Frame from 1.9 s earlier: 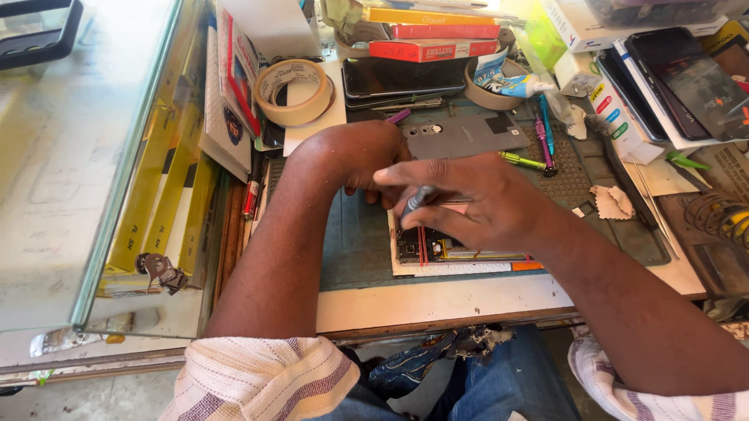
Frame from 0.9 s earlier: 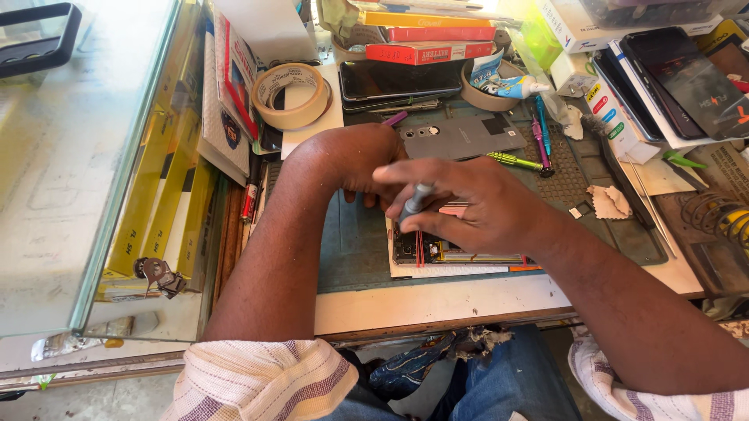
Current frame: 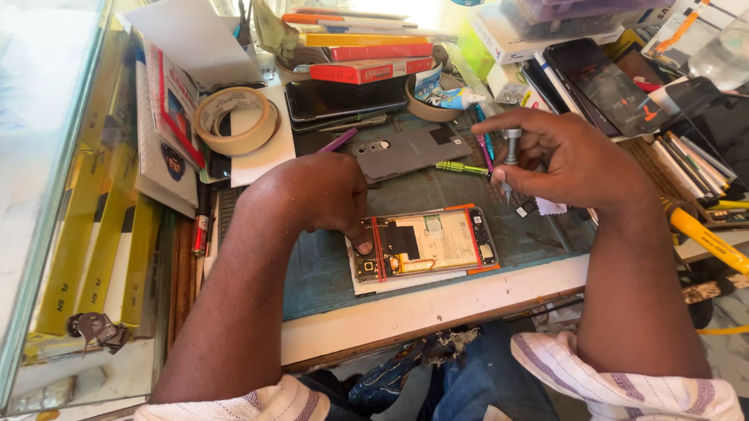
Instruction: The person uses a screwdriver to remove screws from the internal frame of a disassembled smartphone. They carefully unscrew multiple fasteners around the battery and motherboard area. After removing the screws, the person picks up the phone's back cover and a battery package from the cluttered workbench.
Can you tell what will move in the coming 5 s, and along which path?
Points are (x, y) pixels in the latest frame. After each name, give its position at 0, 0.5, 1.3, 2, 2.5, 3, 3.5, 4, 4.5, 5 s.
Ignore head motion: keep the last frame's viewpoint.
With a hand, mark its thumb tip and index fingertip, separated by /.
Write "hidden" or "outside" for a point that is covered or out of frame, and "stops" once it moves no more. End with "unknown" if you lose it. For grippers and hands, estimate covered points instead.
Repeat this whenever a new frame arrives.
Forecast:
gray precision screwdriver: (511, 156) (508, 157) (490, 145) (536, 109) (529, 114) (480, 148) (388, 228) (376, 234) (386, 229) (387, 227)
left hand: (361, 259)/(347, 228) (394, 219)/(378, 195) (448, 207)/(449, 197) (462, 155)/(459, 154) (460, 155)/(464, 162) (385, 216)/(373, 198) (365, 235)/(356, 221) (366, 236)/(363, 216) stops
right hand: (501, 179)/(478, 133) (497, 178)/(479, 130) (475, 157)/(479, 95) (523, 124)/(568, 58) (519, 125)/(559, 67) (458, 173)/(486, 110) (383, 251)/(373, 202) (376, 258)/(353, 198) (383, 252)/(362, 197) (382, 259)/(359, 199)

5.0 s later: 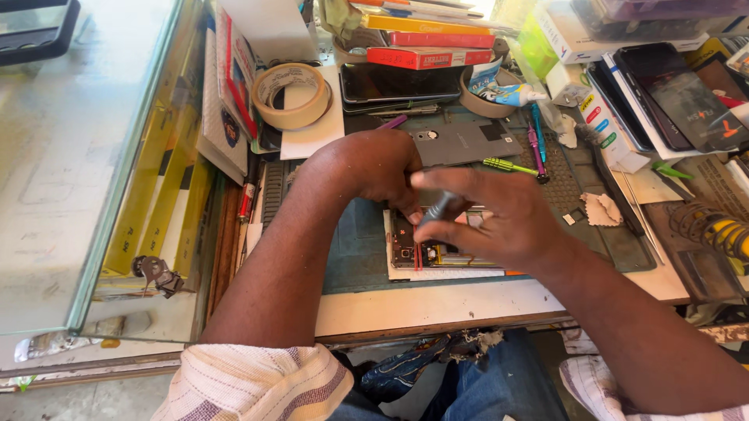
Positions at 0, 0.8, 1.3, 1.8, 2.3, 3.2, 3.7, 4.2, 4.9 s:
gray precision screwdriver: (437, 212) (436, 220) (496, 176) (584, 130) (568, 141) hidden hidden hidden (588, 151)
pink phone back cover with gray inside: (463, 141) (463, 141) (463, 141) (463, 141) (468, 146) (478, 103) (487, 118) (478, 159) (489, 147)
left hand: (406, 221)/(404, 200) (407, 223)/(407, 200) (409, 221)/(401, 205) (400, 145)/(399, 133) (386, 141)/(391, 129) (412, 78)/(407, 79) (409, 78)/(405, 85) (401, 74)/(393, 73) (416, 96)/(401, 96)
right hand: (425, 244)/(413, 180) (431, 245)/(423, 178) (485, 194)/(483, 136) (567, 144)/(573, 94) (561, 159)/(567, 116) (519, 145)/(542, 82) (503, 167)/(515, 89) (499, 193)/(498, 144) (479, 282)/(438, 203)

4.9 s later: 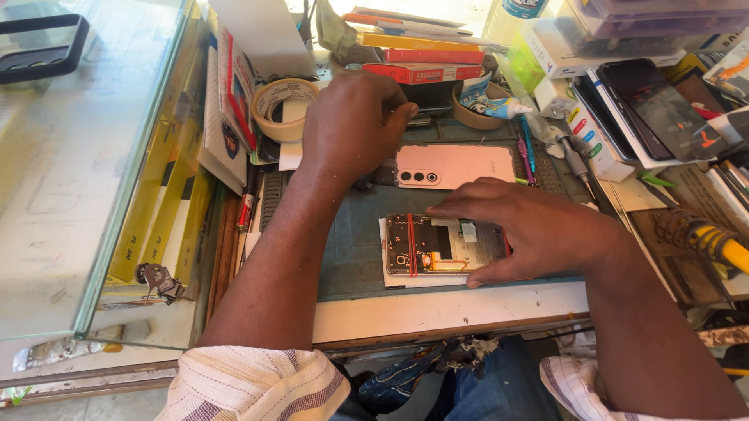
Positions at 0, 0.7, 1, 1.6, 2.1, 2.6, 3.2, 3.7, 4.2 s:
opened smartphone with red rubber bands: (454, 244) (534, 102) (539, 102) (554, 106) (562, 105) (536, 119) (467, 150) (463, 174) (453, 178)
left hand: (412, 109)/(397, 109) (444, 90)/(449, 84) (503, 168)/(487, 82) (503, 186)/(497, 75) (503, 184)/(500, 79) (509, 172)/(488, 68) (488, 128)/(491, 118) (492, 135)/(494, 182) (501, 172)/(495, 175)
right hand: (474, 288)/(433, 211) (587, 124)/(515, 92) (603, 96)/(521, 82) (616, 98)/(533, 89) (627, 99)/(541, 87) (566, 149)/(515, 96) (491, 160)/(495, 122) (505, 148)/(516, 133) (504, 150)/(512, 135)

